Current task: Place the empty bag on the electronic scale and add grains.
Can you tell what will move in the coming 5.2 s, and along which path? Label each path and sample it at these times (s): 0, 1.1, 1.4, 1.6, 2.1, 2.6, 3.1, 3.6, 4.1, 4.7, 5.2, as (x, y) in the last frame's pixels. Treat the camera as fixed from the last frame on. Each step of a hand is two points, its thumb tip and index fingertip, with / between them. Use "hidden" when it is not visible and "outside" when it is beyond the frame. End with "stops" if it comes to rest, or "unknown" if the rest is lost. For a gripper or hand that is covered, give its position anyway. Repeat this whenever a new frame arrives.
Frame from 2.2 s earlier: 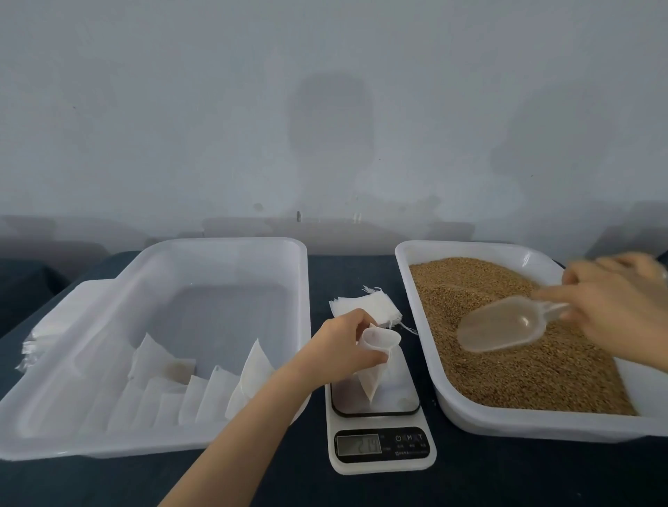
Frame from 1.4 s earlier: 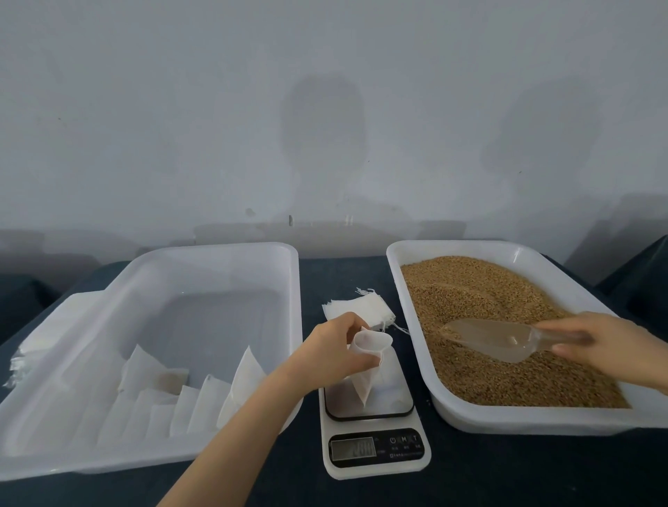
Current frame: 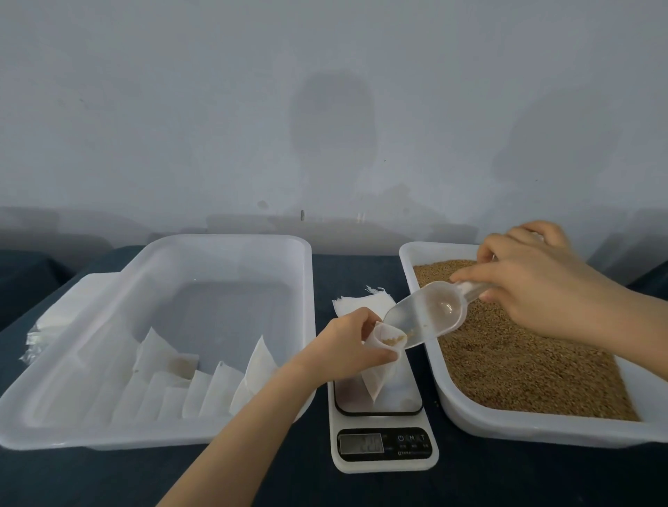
clear plastic scoop: (451, 303) (487, 335) (491, 339) stops
small white drawstring bag: (380, 366) (383, 362) (386, 358) (387, 359) (386, 356) (397, 347) (386, 338) (384, 346) (384, 345) (383, 346) (378, 342)
left hand: (398, 349)/(383, 321) (397, 344)/(371, 335) (394, 341)/(378, 322) (394, 337)/(378, 320) (385, 324)/(379, 322) (378, 331)/(368, 328) (364, 321)/(360, 321) (366, 333)/(361, 327) (368, 318)/(361, 319) (368, 319)/(360, 318) (366, 315)/(353, 321)
right hand: (472, 292)/(439, 278) (493, 347)/(489, 339) (446, 329)/(445, 303) (378, 339)/(391, 323) (385, 328)/(387, 327) (401, 319)/(401, 320) (404, 319)/(402, 321) (398, 326)/(397, 321) (402, 324)/(397, 319) (401, 325)/(398, 321) (409, 315)/(400, 312)

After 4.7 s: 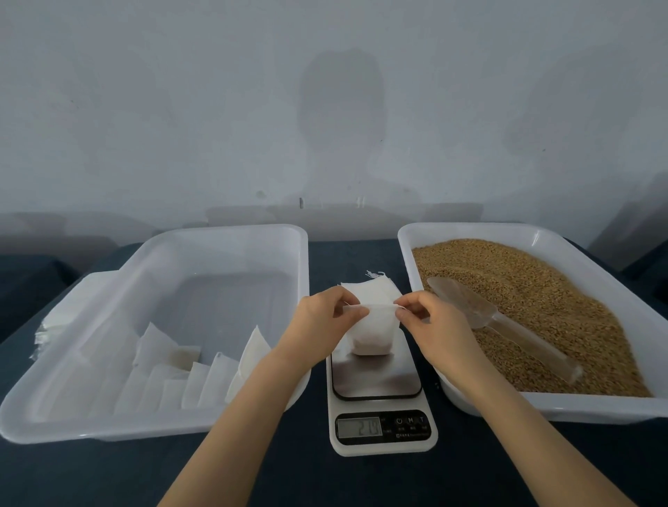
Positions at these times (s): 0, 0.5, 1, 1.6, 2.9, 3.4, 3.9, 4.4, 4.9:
small white drawstring bag: (373, 330) (364, 327) (192, 345) (182, 343) stops
small white drawstring bag: hidden hidden (370, 293) (370, 293) (372, 332) (368, 332) (376, 317) (381, 334) (383, 343)
left hand: (362, 304)/(355, 304) (359, 300)/(346, 307) (185, 335)/(183, 344) (307, 266)/(308, 266) (358, 318)/(353, 327) (354, 313)/(361, 322) (353, 290)/(358, 297) (378, 319)/(388, 330) (381, 330)/(382, 332)
right hand: (396, 308)/(393, 304) (403, 298)/(394, 296) (414, 295)/(403, 296) (437, 289)/(427, 284) (395, 292)/(387, 275) (383, 316)/(380, 330) (391, 308)/(399, 321) (376, 319)/(375, 324) (372, 322)/(368, 327)

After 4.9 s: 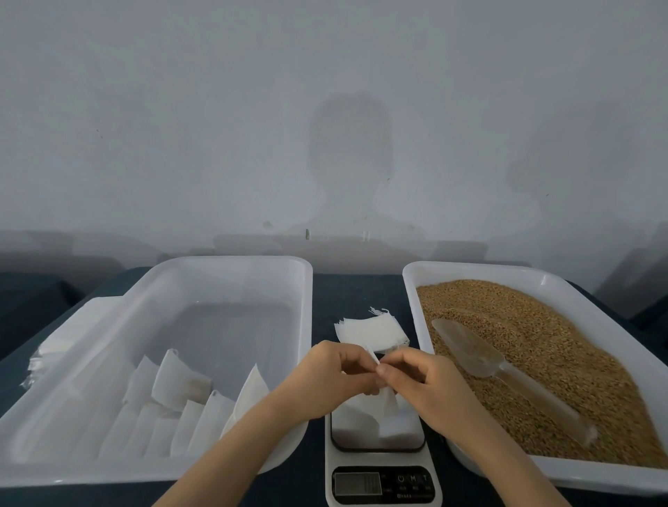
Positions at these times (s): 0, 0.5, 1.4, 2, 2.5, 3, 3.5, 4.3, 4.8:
clear plastic scoop: (500, 366) (500, 366) (500, 366) (500, 366) (498, 366) (557, 371) (508, 370) (530, 358) (486, 349)
small white drawstring bag: (385, 389) (381, 378) (377, 375) (370, 374) (374, 384) stops
left hand: (385, 376)/(385, 379) (372, 366)/(366, 374) (397, 403)/(391, 347) (392, 384)/(380, 352) (399, 401)/(392, 357) (396, 403)/(389, 353) (396, 403)/(389, 354) (396, 404)/(388, 351) (397, 402)/(386, 348)
right hand: (375, 367)/(371, 372) (387, 359)/(391, 358) (383, 371)/(399, 391) (421, 348)/(409, 336) (503, 384)/(512, 375) (582, 387)/(580, 385) (521, 380)/(513, 383) (559, 390)/(548, 366) (517, 364)/(495, 332)

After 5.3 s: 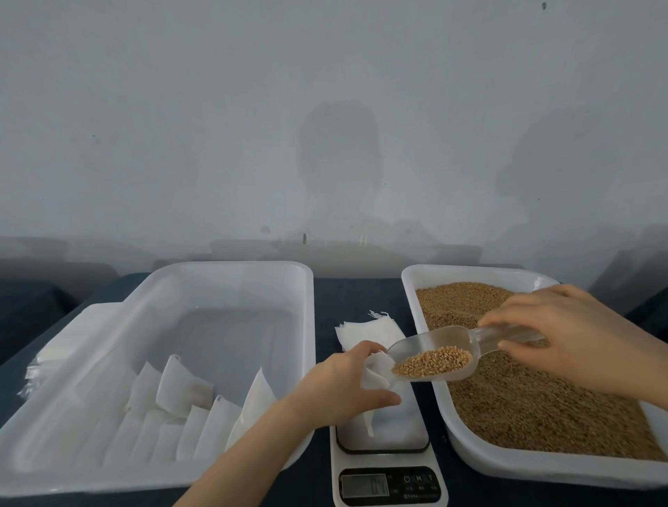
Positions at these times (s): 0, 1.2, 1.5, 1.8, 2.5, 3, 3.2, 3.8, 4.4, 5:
clear plastic scoop: (467, 346) (449, 348) (441, 340) (434, 337) (508, 307) (520, 373) (522, 379) (542, 375) (483, 346) (453, 342)
left hand: (400, 396)/(384, 347) (404, 399)/(392, 360) (403, 395)/(391, 356) (402, 391)/(387, 353) (399, 388)/(387, 356) (399, 389)/(387, 355) (399, 390)/(387, 357) (399, 388)/(386, 351) (400, 391)/(387, 345) (396, 401)/(387, 343)
right hand: (489, 341)/(468, 327) (464, 324)/(455, 324) (455, 319)/(447, 317) (500, 335)/(481, 326) (561, 309)/(544, 279) (559, 391)/(535, 363) (551, 381)/(531, 360) (589, 391)/(568, 362) (522, 350)/(496, 323) (486, 340)/(463, 319)

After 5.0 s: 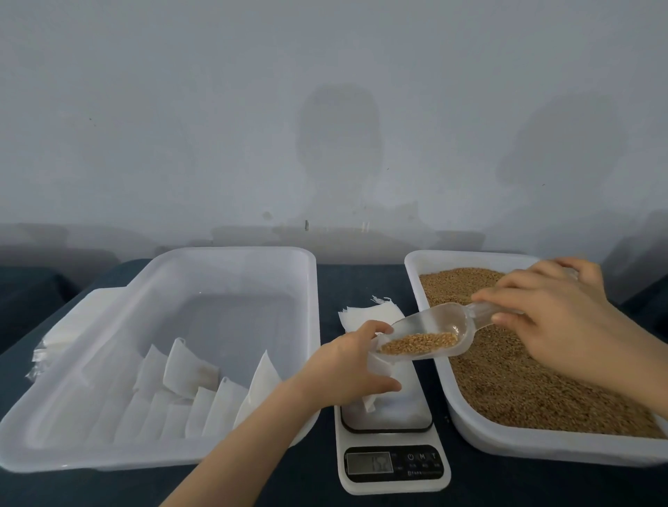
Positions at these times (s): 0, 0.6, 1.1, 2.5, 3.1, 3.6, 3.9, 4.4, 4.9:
clear plastic scoop: (459, 324) (445, 316) (491, 289) (523, 348) (484, 326) (455, 321) (443, 314) (510, 299) (510, 343)
left hand: (401, 383)/(391, 327) (399, 379)/(391, 326) (398, 378)/(390, 325) (398, 379)/(391, 326) (397, 380)/(390, 325) (396, 383)/(390, 325) (395, 382)/(389, 324) (397, 374)/(390, 326) (401, 352)/(391, 332)
right hand: (492, 322)/(469, 302) (513, 317)/(472, 292) (543, 300)/(534, 280) (554, 357)/(539, 336) (513, 322)/(490, 299) (498, 329)/(470, 304) (508, 315)/(460, 292) (545, 323)/(535, 297) (521, 345)/(519, 335)

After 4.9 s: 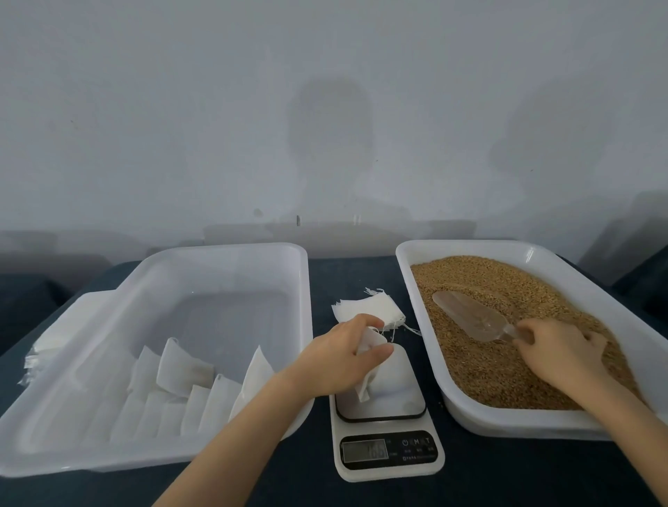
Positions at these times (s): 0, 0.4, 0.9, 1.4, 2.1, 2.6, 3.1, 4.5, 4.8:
small white drawstring bag: (368, 365) (364, 375) (392, 349) (378, 348) (379, 352) (379, 352) (378, 352) (211, 340) (205, 361)
left hand: (392, 341)/(383, 322) (374, 316)/(385, 318) (389, 341)/(381, 321) (366, 326)/(366, 329) (368, 328)/(369, 327) (370, 329)/(371, 327) (370, 329)/(371, 325) (198, 331)/(201, 343) (185, 370)/(189, 372)
right hand: (510, 329)/(509, 319) (356, 352)/(356, 337) (392, 331)/(389, 318) (397, 328)/(397, 327) (397, 331)/(395, 322) (400, 330)/(396, 321) (400, 328)/(396, 321) (425, 304)/(411, 300) (430, 305)/(416, 301)

